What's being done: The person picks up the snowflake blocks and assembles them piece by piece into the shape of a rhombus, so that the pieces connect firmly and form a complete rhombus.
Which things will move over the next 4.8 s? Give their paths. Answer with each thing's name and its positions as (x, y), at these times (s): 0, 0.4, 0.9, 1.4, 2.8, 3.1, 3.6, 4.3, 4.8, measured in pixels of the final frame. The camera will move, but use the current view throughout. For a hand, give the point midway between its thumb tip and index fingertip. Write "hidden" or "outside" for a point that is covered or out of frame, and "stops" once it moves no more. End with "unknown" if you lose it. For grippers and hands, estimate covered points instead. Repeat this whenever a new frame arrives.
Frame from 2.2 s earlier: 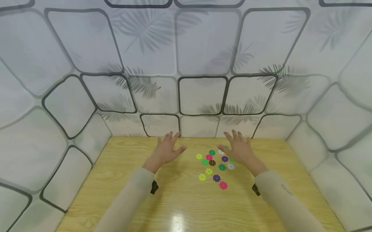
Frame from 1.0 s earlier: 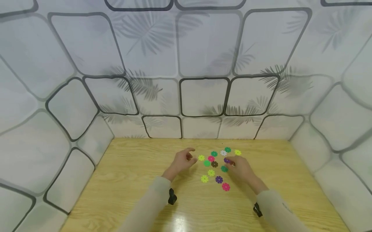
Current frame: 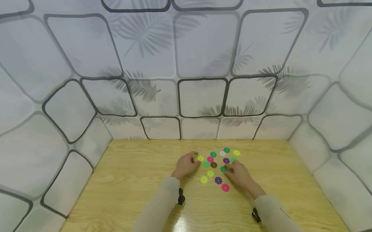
dark green snowflake block: (223, 169) (224, 169) (224, 169) (224, 169) (220, 160) (215, 156) (210, 153) (206, 153) (204, 153)
right hand: (224, 169) (224, 169) (224, 169) (224, 169) (221, 161) (216, 157) (211, 153) (207, 153) (204, 153)

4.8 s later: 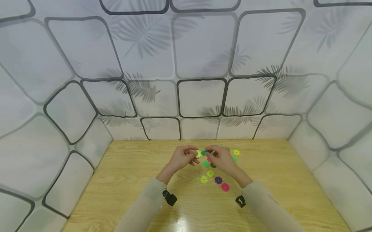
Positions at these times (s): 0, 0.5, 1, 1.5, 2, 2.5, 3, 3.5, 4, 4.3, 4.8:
right hand: (204, 153) (204, 152) (203, 153) (202, 153) (206, 156) (210, 162) (210, 168) (210, 171) stops

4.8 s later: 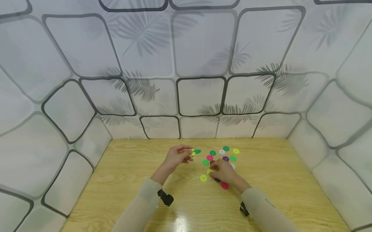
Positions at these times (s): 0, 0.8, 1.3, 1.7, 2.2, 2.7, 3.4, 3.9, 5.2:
yellow snowflake block: (209, 171) (211, 169) (209, 166) (208, 162) (207, 157) (205, 154) (204, 152) stops
right hand: (209, 172) (210, 169) (209, 163) (209, 159) (208, 156) (206, 151) (204, 150) stops

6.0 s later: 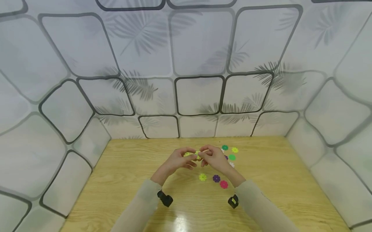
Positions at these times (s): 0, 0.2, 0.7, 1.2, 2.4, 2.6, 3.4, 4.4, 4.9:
yellow snowflake block: (202, 177) (202, 177) (202, 177) (202, 177) (202, 177) (202, 177) (203, 176) (203, 167) (203, 160)
right hand: (198, 152) (199, 152) (199, 151) (203, 157) (202, 174) (201, 176) (202, 177) (203, 165) (203, 158)

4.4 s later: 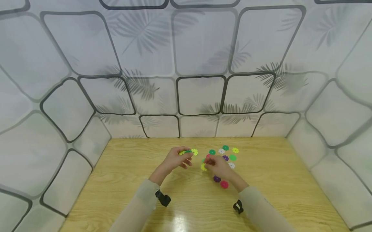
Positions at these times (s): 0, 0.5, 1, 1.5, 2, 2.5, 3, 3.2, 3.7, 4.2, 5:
yellow snowflake block: (204, 167) (204, 160) (203, 156) (202, 153) stops
right hand: (204, 165) (204, 158) (204, 154) (203, 152) (202, 152) (202, 152) (201, 152) (202, 152) (201, 152) (201, 152) (205, 151)

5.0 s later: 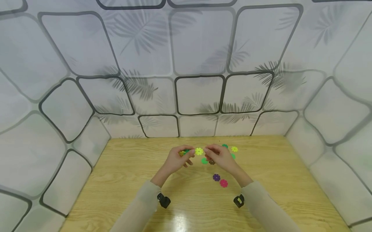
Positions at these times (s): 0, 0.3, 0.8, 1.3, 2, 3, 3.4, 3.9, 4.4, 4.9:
purple snowflake block: (216, 177) (216, 177) (216, 177) (216, 177) (216, 176) (214, 164) (212, 157) (208, 153) (205, 152) (204, 152)
right hand: (204, 150) (207, 155) (211, 165) (213, 173) (214, 177) (214, 164) (212, 157) (208, 154) (205, 153) (203, 153)

